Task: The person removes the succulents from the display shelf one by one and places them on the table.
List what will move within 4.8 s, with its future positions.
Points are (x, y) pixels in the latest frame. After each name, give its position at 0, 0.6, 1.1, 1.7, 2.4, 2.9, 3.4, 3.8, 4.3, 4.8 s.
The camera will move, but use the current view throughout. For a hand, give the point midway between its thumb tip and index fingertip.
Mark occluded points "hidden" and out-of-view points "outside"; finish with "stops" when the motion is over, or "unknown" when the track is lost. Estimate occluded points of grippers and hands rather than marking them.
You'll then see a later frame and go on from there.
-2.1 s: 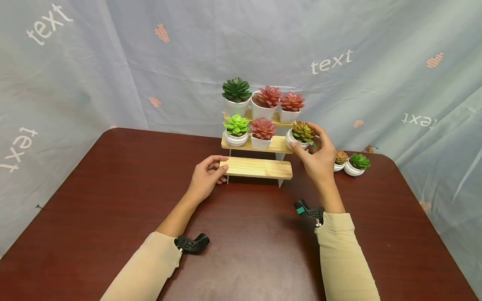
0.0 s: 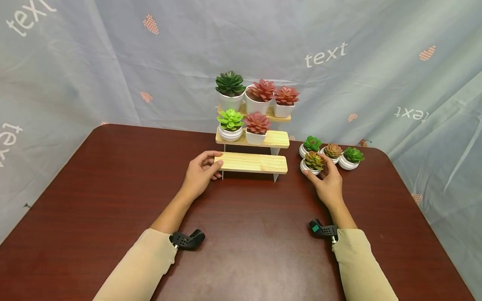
pink succulent in square pot: (256, 128) (256, 128) (256, 128) (256, 128) (256, 128) (256, 128) (255, 128) (259, 127) (286, 138) (323, 154)
right hand: (300, 162) (306, 158) (298, 129) (261, 111) (245, 126) (241, 128) (244, 127) (248, 127) (275, 136) (311, 152)

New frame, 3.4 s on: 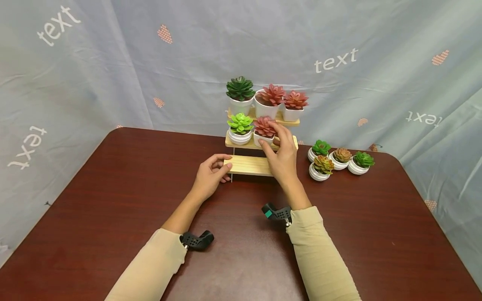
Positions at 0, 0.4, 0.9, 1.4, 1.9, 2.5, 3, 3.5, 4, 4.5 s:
pink succulent in square pot: (264, 131) (268, 131) (295, 142) (332, 158) (347, 163) (344, 173) stops
right hand: (253, 130) (257, 130) (284, 139) (320, 155) (336, 161) (332, 171) (331, 172) (333, 171) (334, 171) (344, 166)

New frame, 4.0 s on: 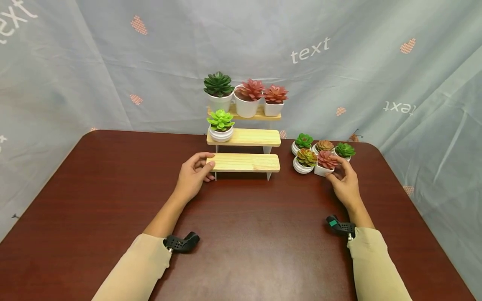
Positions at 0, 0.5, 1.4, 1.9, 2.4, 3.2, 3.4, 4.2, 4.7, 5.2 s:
lime green succulent in round ribbed pot: (221, 125) (221, 125) (221, 125) (221, 125) (221, 125) (221, 125) (221, 125) (220, 126) (225, 126) (264, 133)
right hand: (317, 164) (326, 158) (284, 118) (238, 99) (218, 110) (206, 129) (205, 130) (206, 126) (211, 126) (249, 132)

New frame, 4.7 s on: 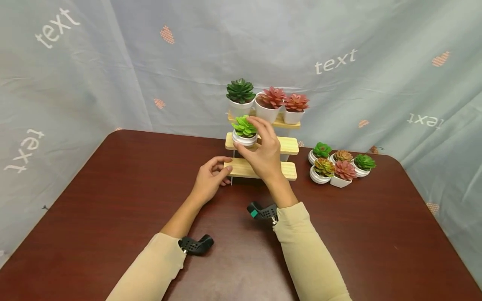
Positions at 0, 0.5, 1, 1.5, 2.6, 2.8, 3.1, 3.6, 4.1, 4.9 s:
lime green succulent in round ribbed pot: (245, 131) (284, 140) (327, 156) (365, 168) (370, 180) (366, 182) (367, 183) (366, 182) (366, 179) (370, 178)
right hand: (231, 131) (269, 139) (312, 154) (349, 165) (354, 177) (351, 179) (351, 179) (352, 177) (351, 174) (344, 150)

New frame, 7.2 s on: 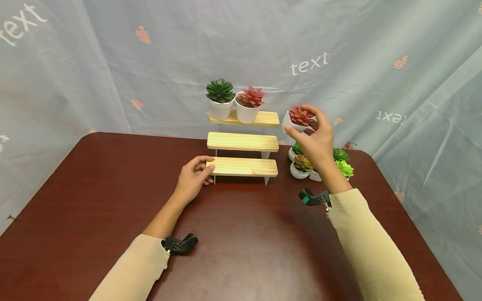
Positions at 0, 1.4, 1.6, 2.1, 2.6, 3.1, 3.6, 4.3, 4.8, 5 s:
red succulent in square pot: (298, 119) (350, 187) (348, 188) (347, 189) (347, 187) (355, 189) stops
right hand: (281, 117) (332, 184) (332, 185) (332, 187) (330, 187) (346, 173) (326, 131) (272, 93) (244, 97) (239, 99)

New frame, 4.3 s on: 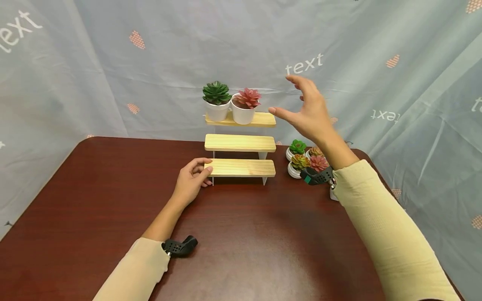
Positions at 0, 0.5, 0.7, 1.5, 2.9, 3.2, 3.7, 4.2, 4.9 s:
red succulent in large round pot: (245, 106) (245, 106) (245, 106) (245, 107) (289, 142) (301, 162) (313, 174) (310, 184) (316, 186)
right hand: (267, 95) (240, 99) (235, 101) (230, 103) (278, 138) (291, 158) (301, 171) (299, 181) (305, 183)

